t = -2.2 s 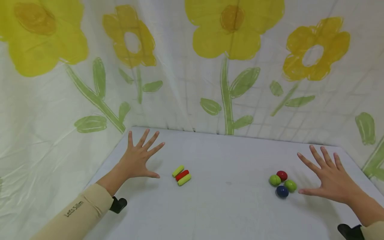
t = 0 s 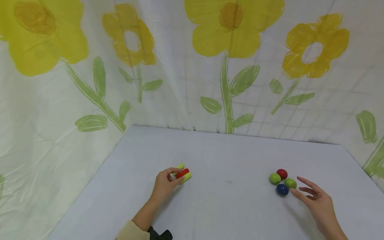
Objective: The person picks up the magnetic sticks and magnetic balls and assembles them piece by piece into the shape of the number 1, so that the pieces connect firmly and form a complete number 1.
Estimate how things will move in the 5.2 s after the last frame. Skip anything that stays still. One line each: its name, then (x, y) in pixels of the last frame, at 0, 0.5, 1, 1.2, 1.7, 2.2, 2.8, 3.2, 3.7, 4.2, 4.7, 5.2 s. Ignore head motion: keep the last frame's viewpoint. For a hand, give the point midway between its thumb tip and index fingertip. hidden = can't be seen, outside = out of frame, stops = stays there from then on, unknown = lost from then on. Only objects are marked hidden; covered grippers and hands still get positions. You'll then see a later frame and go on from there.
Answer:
yellow-green magnetic stick: (185, 178) (185, 178) (184, 176) (184, 176) (186, 178) (186, 179) (186, 179) (191, 178) (203, 182) (212, 182) (219, 184) (223, 182)
blue magnetic ball: (283, 190) (283, 190) (282, 188) (283, 189) (283, 191) (282, 191) (281, 191) (281, 187) (269, 176) (255, 167) (244, 164) (233, 161)
left hand: (181, 176) (182, 179) (181, 179) (181, 179) (183, 181) (184, 181) (185, 179) (190, 179) (201, 183) (210, 182) (217, 185) (220, 183)
right hand: (293, 182) (282, 185) (280, 186) (281, 186) (280, 189) (281, 191) (281, 190) (280, 186) (268, 174) (254, 165) (242, 162) (231, 159)

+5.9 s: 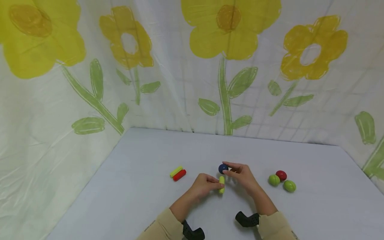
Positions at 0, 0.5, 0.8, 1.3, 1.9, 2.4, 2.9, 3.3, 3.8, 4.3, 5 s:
right hand: (221, 168) (219, 170) (219, 172) (220, 173) (219, 173) (223, 170) (239, 170) (256, 172) (278, 176) (287, 181) (287, 185)

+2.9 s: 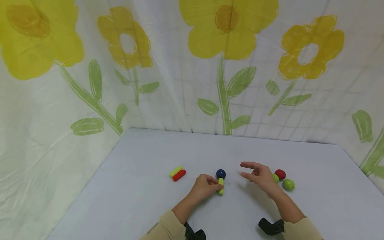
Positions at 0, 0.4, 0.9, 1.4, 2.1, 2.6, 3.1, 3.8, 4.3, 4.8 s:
green magnetic ball: (289, 185) (289, 185) (289, 185) (289, 185) (288, 185) (288, 185) (288, 184) (290, 184) (281, 184) (263, 189)
right hand: (239, 169) (256, 171) (277, 175) (286, 180) (286, 184) (286, 185) (286, 184) (289, 184) (280, 185) (262, 188)

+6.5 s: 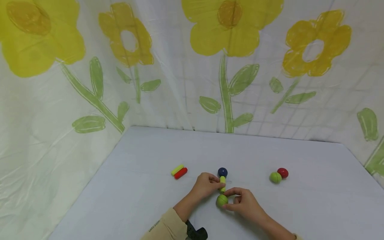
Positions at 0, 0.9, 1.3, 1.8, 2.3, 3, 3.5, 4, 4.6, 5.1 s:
yellow-green magnetic stick: (223, 184) (223, 184) (223, 184) (223, 184) (223, 184) (223, 183) (222, 182) (222, 179) (221, 173) (220, 170)
blue magnetic ball: (223, 172) (223, 172) (223, 172) (223, 172) (223, 172) (223, 171) (222, 170) (222, 167) (221, 163) (221, 160)
green magnetic ball: (222, 200) (222, 198) (223, 197) (223, 196) (223, 196) (223, 196) (223, 194) (222, 191) (221, 186) (220, 182)
left hand: (220, 185) (220, 185) (220, 185) (220, 185) (220, 185) (216, 179) (197, 168) (184, 171) (182, 172) (181, 172)
right hand: (220, 201) (222, 198) (222, 198) (222, 197) (222, 196) (222, 197) (222, 195) (222, 191) (221, 186) (220, 182)

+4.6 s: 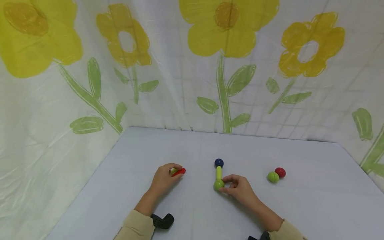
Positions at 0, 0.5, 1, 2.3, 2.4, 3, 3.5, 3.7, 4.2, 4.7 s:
red magnetic stick: (179, 172) (179, 172) (179, 172) (181, 176) (182, 176) (195, 179) (202, 186) (203, 187) (207, 189) (210, 187)
green magnetic ball: (219, 185) (218, 181) (218, 181) (218, 180) (218, 180) (218, 179) stops
left hand: (180, 172) (179, 172) (179, 173) (182, 176) (184, 176) (195, 176) (202, 183) (203, 184) (207, 186) (210, 185)
right hand: (219, 186) (218, 182) (218, 182) (218, 181) (218, 181) (217, 180) stops

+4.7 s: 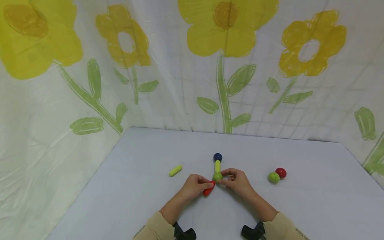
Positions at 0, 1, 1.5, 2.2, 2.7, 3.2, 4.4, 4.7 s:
red magnetic stick: (209, 188) (213, 189) (212, 189) (216, 191) stops
right hand: (217, 178) (217, 178) (217, 178) (217, 178) (217, 178) (217, 178) (244, 167) (252, 168)

